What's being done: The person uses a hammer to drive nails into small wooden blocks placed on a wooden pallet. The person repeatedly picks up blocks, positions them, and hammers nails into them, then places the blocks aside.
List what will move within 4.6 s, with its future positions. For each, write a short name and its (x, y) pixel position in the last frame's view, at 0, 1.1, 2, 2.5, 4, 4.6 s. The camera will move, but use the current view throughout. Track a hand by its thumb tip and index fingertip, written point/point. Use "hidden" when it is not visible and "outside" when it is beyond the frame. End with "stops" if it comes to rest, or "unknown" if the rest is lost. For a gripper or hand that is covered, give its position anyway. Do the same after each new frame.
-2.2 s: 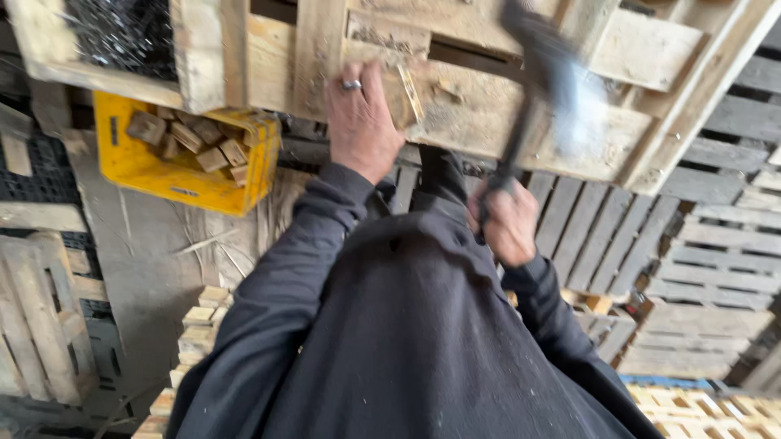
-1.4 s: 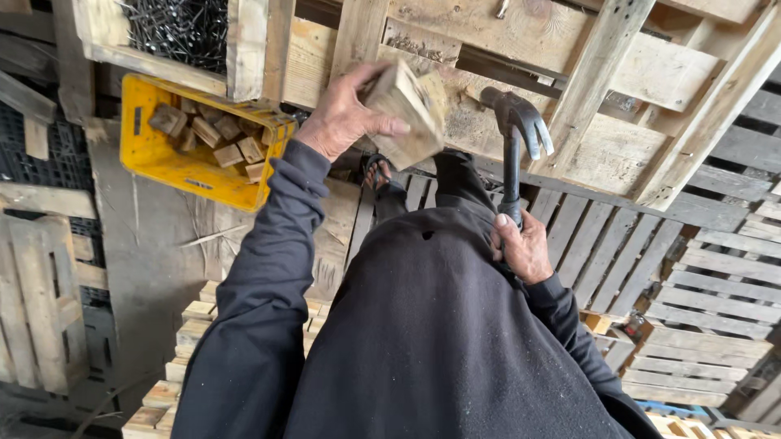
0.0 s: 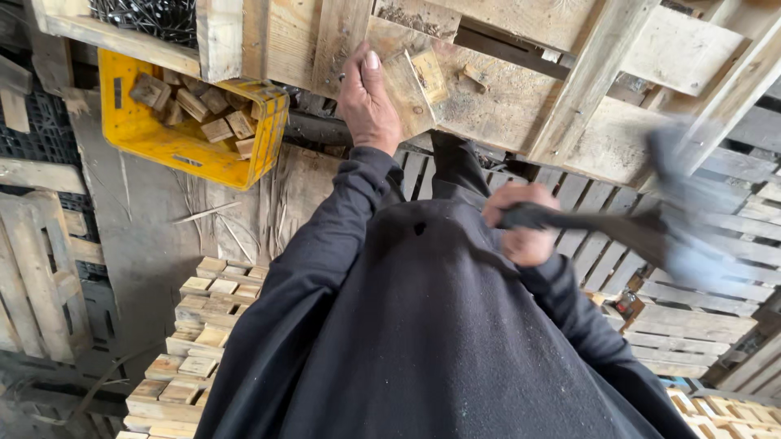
claw hammer: (616, 226) (512, 120) (733, 290) (705, 252) (529, 94) (602, 74)
pale wooden block with nails: (406, 94) (400, 82) (436, 88) (444, 81) (455, 76) (452, 72)
left hand: (370, 60)/(369, 45) (420, 131)/(375, 38) (455, 138)/(399, 63) (458, 122)/(403, 56) (458, 120)/(412, 50) (472, 119)/(415, 50)
right hand: (508, 215)/(501, 198) (502, 168)/(500, 179) outside/(710, 254) (713, 295)/(655, 227) (540, 169)/(528, 187) (565, 176)/(555, 189)

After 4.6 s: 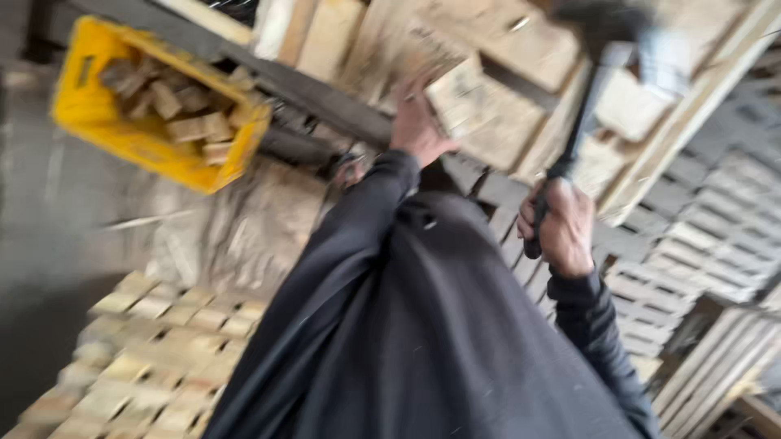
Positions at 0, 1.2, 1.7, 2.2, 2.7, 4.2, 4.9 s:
claw hammer: (588, 104) (539, 120) (573, 64) (562, 63) stops
pale wooden block with nails: (456, 96) (458, 93) (381, 82) (378, 96) (403, 118) (430, 102) (397, 93)
left hand: (466, 140)/(429, 72) (467, 139)/(432, 67) (407, 120)/(345, 80) (408, 131)/(354, 93) (432, 146)/(361, 102) (425, 147)/(445, 65) (413, 134)/(389, 72)
right hand: (550, 189)/(538, 203) (521, 179)/(511, 196) (555, 115)/(567, 122) (464, 100)/(472, 85) (494, 54)/(498, 50) (431, 97)/(421, 45) (407, 123)/(406, 58)

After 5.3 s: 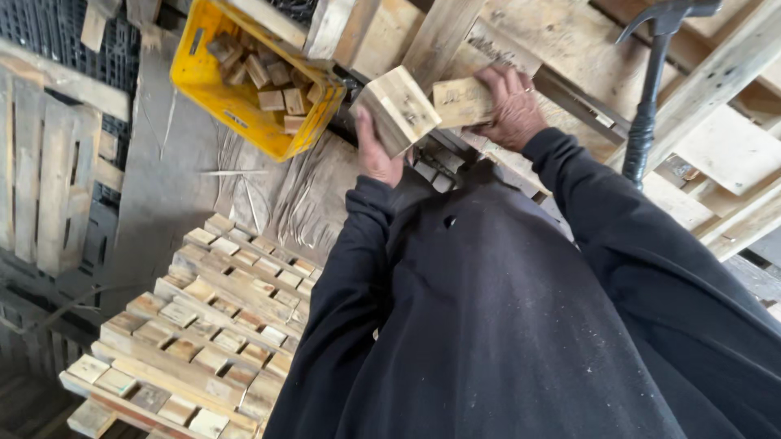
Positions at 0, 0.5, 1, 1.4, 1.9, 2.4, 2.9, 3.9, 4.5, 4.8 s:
claw hammer: (652, 83) (652, 83) (659, 93) (536, 174) (695, 372) (624, 173) (518, 156) (561, 150) (563, 117) (536, 123)
pale wooden block with nails: (398, 110) (441, 80) (462, 115) (455, 111) (457, 111) (464, 103) (458, 92) (461, 47) outside outside
small stamped wooden block: (464, 102) hidden hidden hidden hidden hidden hidden hidden (479, 107) (479, 107)
left hand: (360, 110)/(386, 94) (442, 102)/(417, 48) (467, 139)/(434, 85) (484, 131)/(445, 63) (486, 124)/(460, 66) (495, 122)/(467, 66) (498, 117)/(472, 59) (472, 88)/(449, 47) outside outside
right hand: (463, 135)/(475, 69) (554, 116)/(597, 73) (630, 136)/(659, 125) (506, 237)/(513, 225) outside/(717, 389) (584, 226)/(570, 233) (521, 201)/(516, 211) (539, 186)/(528, 202) (552, 165)/(562, 176) (535, 174)/(554, 175)

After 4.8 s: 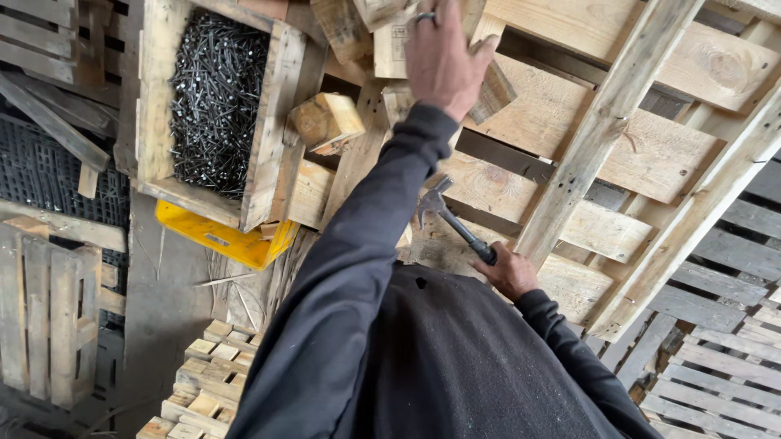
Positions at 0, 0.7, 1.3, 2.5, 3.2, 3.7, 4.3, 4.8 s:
claw hammer: (455, 224) (450, 221) (472, 208) (475, 248) outside outside outside (546, 392)
yellowish wooden block with nails: (395, 49) (443, 7) (387, 169) (421, 209) (422, 206) (426, 201) stops
left hand: (493, 42)/outside (441, 17)/outside (360, 215)/(348, 168) (415, 247)/(382, 210) (422, 240)/(385, 201) (423, 238)/(392, 199) (427, 242)/(385, 203) (427, 240)/(391, 203)
right hand: (471, 259)/(491, 254) (465, 256)/(486, 250) (479, 247)/(505, 242) (474, 291)/(466, 308) outside/(539, 420) outside/(530, 407) outside/(484, 411) outside/(515, 369)

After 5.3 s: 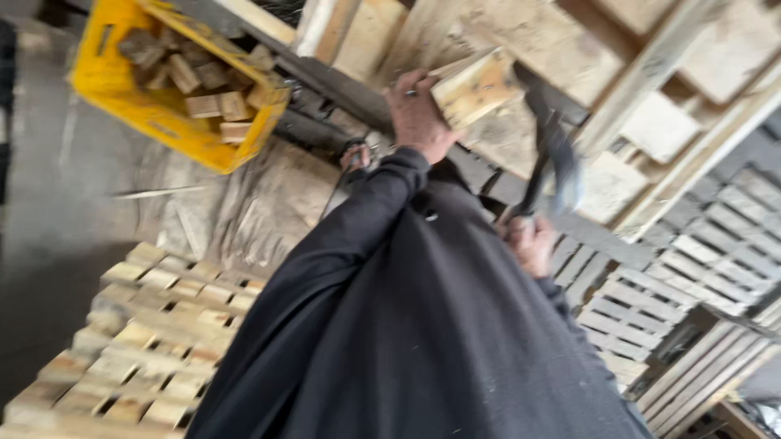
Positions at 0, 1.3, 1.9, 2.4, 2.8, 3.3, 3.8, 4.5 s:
claw hammer: (543, 165) (550, 133) (574, 135) (546, 134) (577, 157) (553, 149) (511, 140) (551, 138)
yellowish wooden block with nails: (473, 88) (472, 83) (470, 84) (478, 85) (475, 72) (475, 69) (450, 69) (445, 66)
left hand: (463, 123)/(432, 77) (465, 126)/(433, 74) (464, 121)/(426, 66) (464, 119)/(439, 65) (466, 118)/(436, 64) (469, 104)/(467, 43) (451, 102)/(436, 45) (449, 103)/(436, 26)
right hand: (514, 214)/(506, 220) (533, 197)/(521, 203) (551, 196)/(526, 205) (532, 177)/(511, 193) (529, 185)/(520, 187) (529, 196)/(510, 203) (494, 181)/(488, 184) (524, 189)/(496, 190)

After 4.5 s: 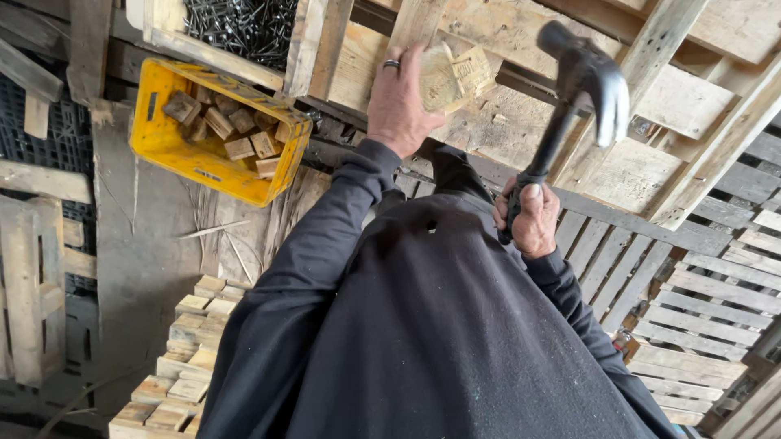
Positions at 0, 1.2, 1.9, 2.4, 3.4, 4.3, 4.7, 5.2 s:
claw hammer: (555, 132) (695, 223) (749, 268) (768, 235) (513, 151) (542, 153) (526, 149) (532, 145)
yellowish wooden block with nails: (437, 79) (483, 73) (493, 69) (498, 71) (484, 76) (472, 61) outside hidden
left hand: (448, 113)/(421, 44) (485, 114)/(448, 57) (489, 110)/(456, 55) (489, 108)/(460, 58) (472, 120)/(447, 64) (436, 59)/(458, 76) outside (370, 31)/outside
right hand: (533, 188)/(508, 192) (604, 248)/(577, 219) (662, 260)/(625, 210) (692, 258)/(656, 198) (525, 188)/(526, 204) (531, 197)/(513, 214) (521, 190)/(509, 208) (531, 182)/(531, 203)

